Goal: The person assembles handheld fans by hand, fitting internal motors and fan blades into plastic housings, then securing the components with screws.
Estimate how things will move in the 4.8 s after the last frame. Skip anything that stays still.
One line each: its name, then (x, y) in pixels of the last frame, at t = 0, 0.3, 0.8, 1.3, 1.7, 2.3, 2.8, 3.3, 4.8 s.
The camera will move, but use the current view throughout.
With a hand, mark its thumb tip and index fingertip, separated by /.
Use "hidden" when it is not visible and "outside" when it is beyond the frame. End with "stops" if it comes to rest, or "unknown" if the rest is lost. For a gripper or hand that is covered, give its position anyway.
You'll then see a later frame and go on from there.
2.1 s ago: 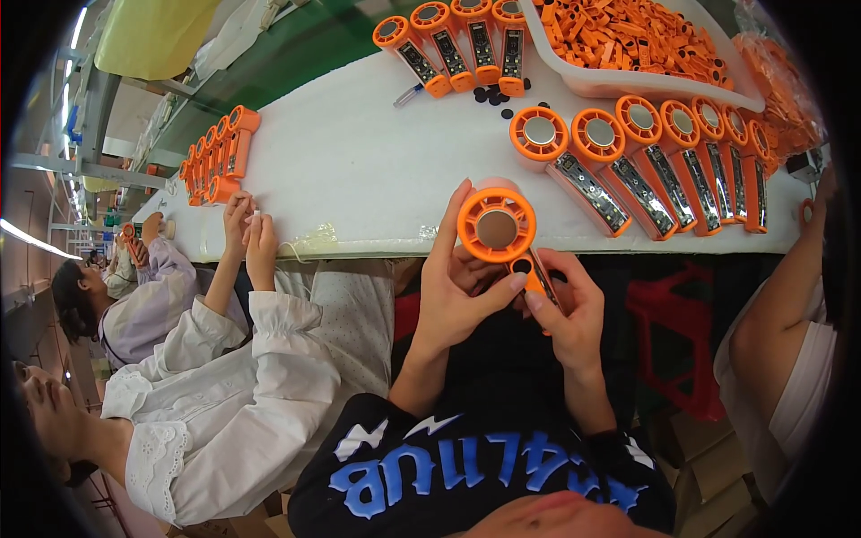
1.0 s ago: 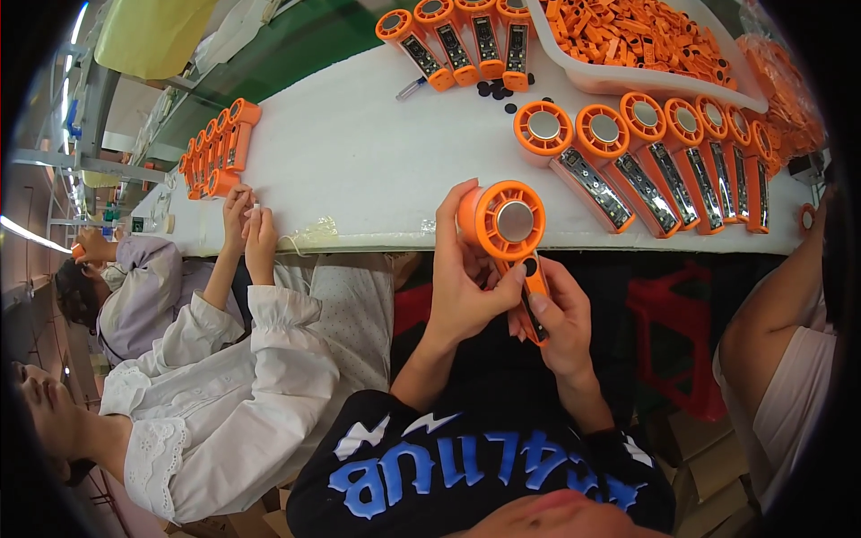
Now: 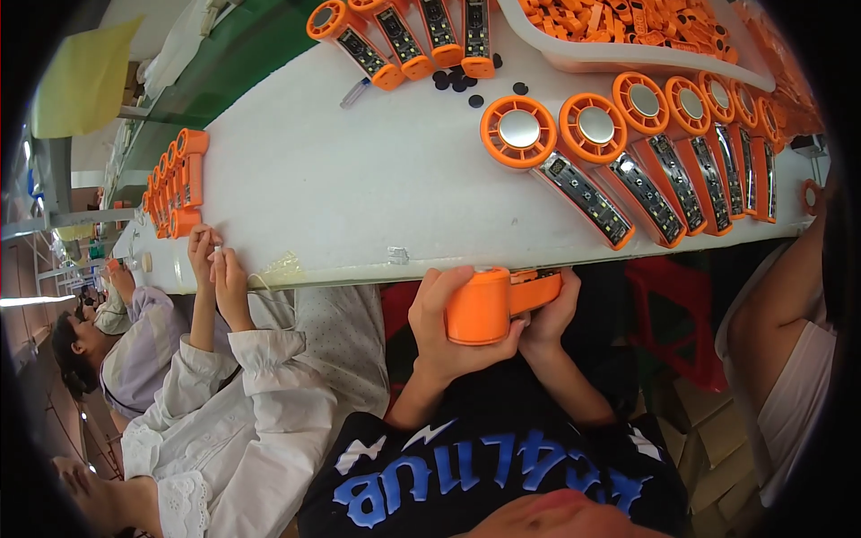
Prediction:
orange handheld fan: (500, 299) (503, 312) (503, 307) (512, 320) (518, 312) (515, 320) (502, 317) (509, 313) (503, 340)
left hand: (519, 319)/(463, 264) (524, 323)/(471, 277) (518, 332)/(480, 274) (534, 327)/(504, 291) (546, 323)/(505, 268) (538, 320)/(503, 262) (530, 326)/(484, 269) (539, 331)/(485, 276) (497, 381)/(516, 303)
right hand: (570, 263)/(540, 260) (562, 264)/(547, 248) (566, 276)/(544, 265) (579, 268)/(561, 245) (581, 263)/(554, 249) (560, 269)/(534, 261) (562, 262)/(534, 253) (566, 258)/(539, 246) (525, 392)/(565, 362)

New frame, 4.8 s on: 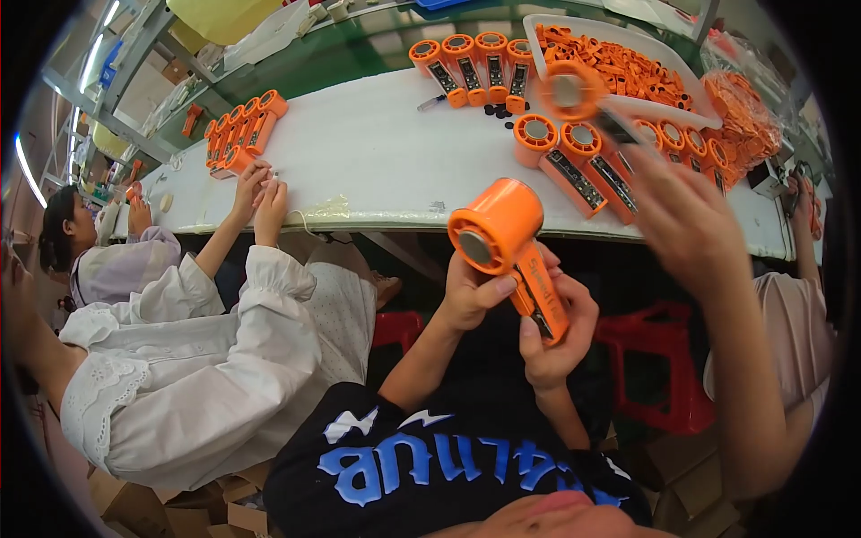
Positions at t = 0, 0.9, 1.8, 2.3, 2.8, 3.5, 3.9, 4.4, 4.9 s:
orange handheld fan: (515, 256) (504, 263) (507, 267) (510, 270) (510, 273) (521, 273) (524, 274) (525, 275) (519, 279)
left hand: (510, 283)/(527, 228) (510, 287)/(477, 223) (509, 305)/(503, 258) (515, 307)/(498, 247) (518, 305)/(501, 248) (524, 292)/(503, 239) (519, 271)/(503, 231) (524, 276)/(506, 233) (526, 296)/(511, 244)
right hand: (528, 320)/(563, 286) (517, 303)/(519, 267) (515, 311)/(539, 269) (514, 314)/(537, 274) (513, 320)/(537, 280) (532, 306)/(530, 279) (555, 297)/(528, 290) (553, 299)/(529, 289) (534, 310)/(531, 285)

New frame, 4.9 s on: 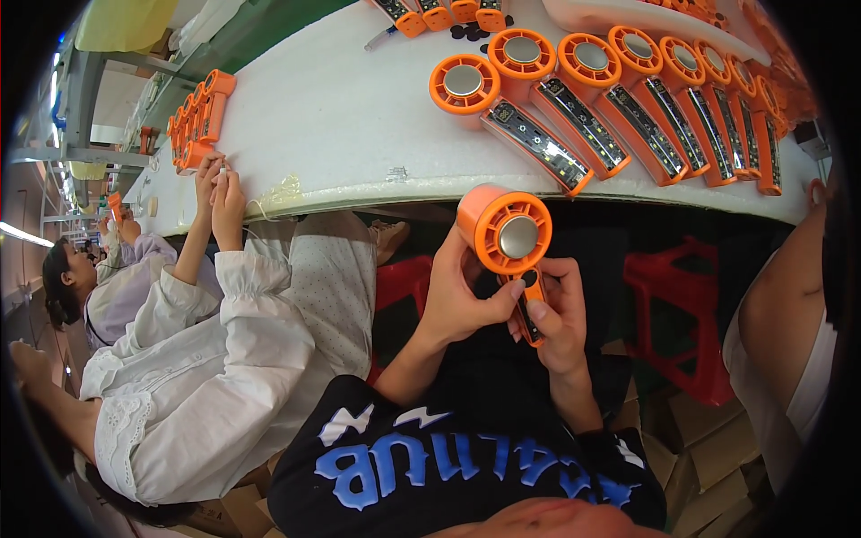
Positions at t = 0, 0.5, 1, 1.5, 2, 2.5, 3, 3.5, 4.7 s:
orange handheld fan: (514, 261) (509, 248) (508, 226) (648, 124) outside (216, 90) (146, 73) (143, 113) (147, 144)
left hand: (522, 286)/(501, 214) (517, 274)/(494, 206) (524, 260)/(499, 174) (412, 136)/(409, 108) (412, 112)/(404, 85) (247, 86)/(262, 73) (169, 49)/(174, 55) (161, 108)/(159, 112) (157, 140)/(154, 152)
right hand: (533, 302)/(532, 263) (520, 290)/(522, 254) (522, 275)/(532, 234) (670, 187)/(656, 146) (500, 120)/(531, 25) (458, 216)/(405, 153) (549, 255)/(516, 223) (535, 269)/(512, 240) (560, 275)/(554, 273)

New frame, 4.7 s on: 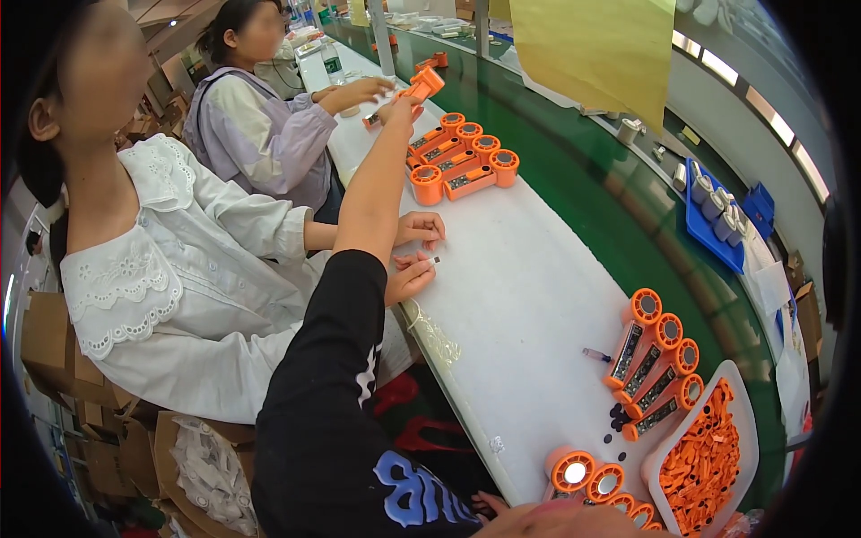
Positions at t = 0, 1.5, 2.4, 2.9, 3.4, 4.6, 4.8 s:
orange handheld fan: (414, 91) (389, 115) stops
orange handheld fan: hidden hidden (608, 335) (608, 335) (608, 335) (546, 411) (544, 410)
left hand: (422, 100)/(407, 98) (548, 407)/(552, 405) (547, 408)/(555, 398) (547, 411)/(554, 402) (572, 391)/(578, 367) (530, 456)/(551, 398) (525, 461)/(551, 393)
right hand: (464, 505)/(462, 497) (497, 515)/(501, 500) (579, 422)/(582, 409) (582, 393)/(583, 381) (485, 513)/(491, 497) outside unknown

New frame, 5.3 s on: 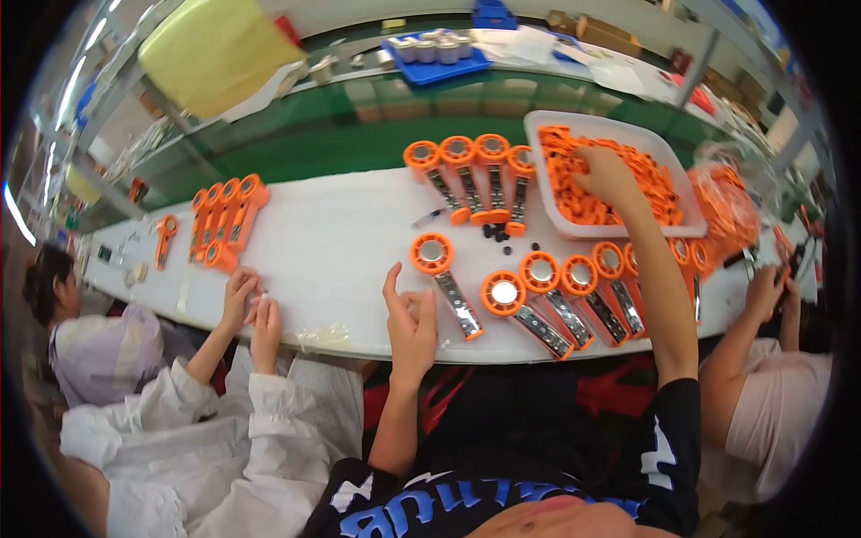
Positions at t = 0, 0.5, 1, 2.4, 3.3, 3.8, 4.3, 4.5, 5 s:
orange handheld fan: (445, 281) (455, 278) (443, 280) (458, 318) (468, 318) (472, 308) (477, 301) (475, 299) (454, 306)
orange handle cover with black button: hidden hidden hidden (471, 334) (481, 327) (485, 321) (486, 316) (483, 313) (467, 328)
left hand: (437, 294)/(399, 267) (445, 264)/(419, 239) (440, 266)/(419, 242) (459, 317)/(426, 281) (474, 305)/(437, 271) (481, 304)/(441, 266) (490, 310)/(438, 266) (488, 306)/(436, 263) (465, 328)/(418, 261)
right hand: (578, 179)/(578, 164) (582, 172)/(586, 160) (568, 189)/(562, 174) (473, 348)/(479, 328) (477, 353)/(492, 321) (479, 350)/(497, 322) (485, 347)/(498, 315) (483, 342)/(496, 310) (463, 338)/(477, 302)

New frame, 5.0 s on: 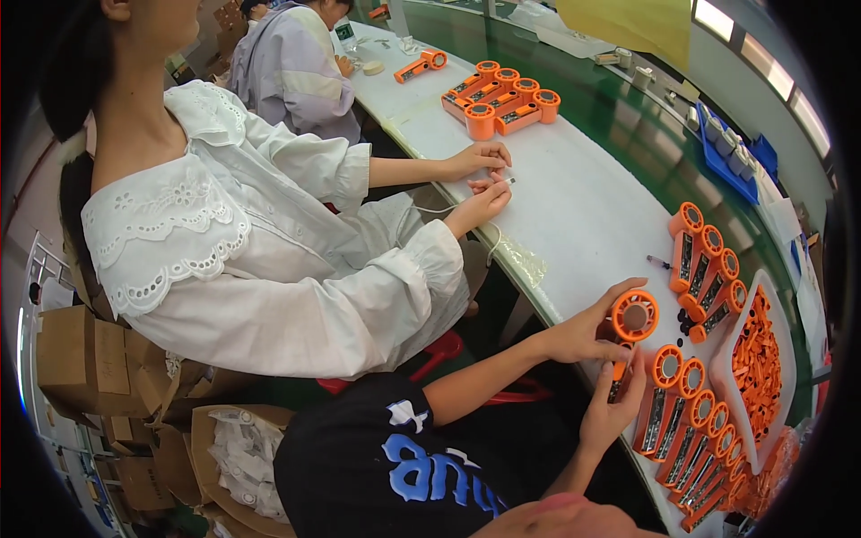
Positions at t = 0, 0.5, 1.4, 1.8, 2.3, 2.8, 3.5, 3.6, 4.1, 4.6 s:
orange handheld fan: (628, 336) (636, 338) (619, 331) (622, 327) (625, 330) (621, 361) (603, 374) (600, 377) (587, 284) (588, 196)
orange handle cover with black button: (623, 360) hidden hidden hidden (631, 361) (625, 384) (606, 398) (602, 402) (585, 300) (562, 249)
left hand: (631, 358)/(643, 280) (630, 363)/(641, 281) (619, 359)/(625, 277) (616, 352)/(623, 273) (624, 363)/(627, 277) (622, 380)/(633, 298) (606, 392)/(618, 310) (599, 391)/(612, 309) (601, 299)/(603, 246) (606, 243)/(596, 189)
right hand: (610, 365)/(643, 350) (614, 370)/(642, 348) (602, 362)/(634, 339) (598, 365)/(640, 338) (607, 369)/(644, 343) (607, 395)/(616, 360) (585, 405)/(603, 372) (583, 407)/(605, 374) (596, 425)/(638, 394) (744, 376)/(753, 366)

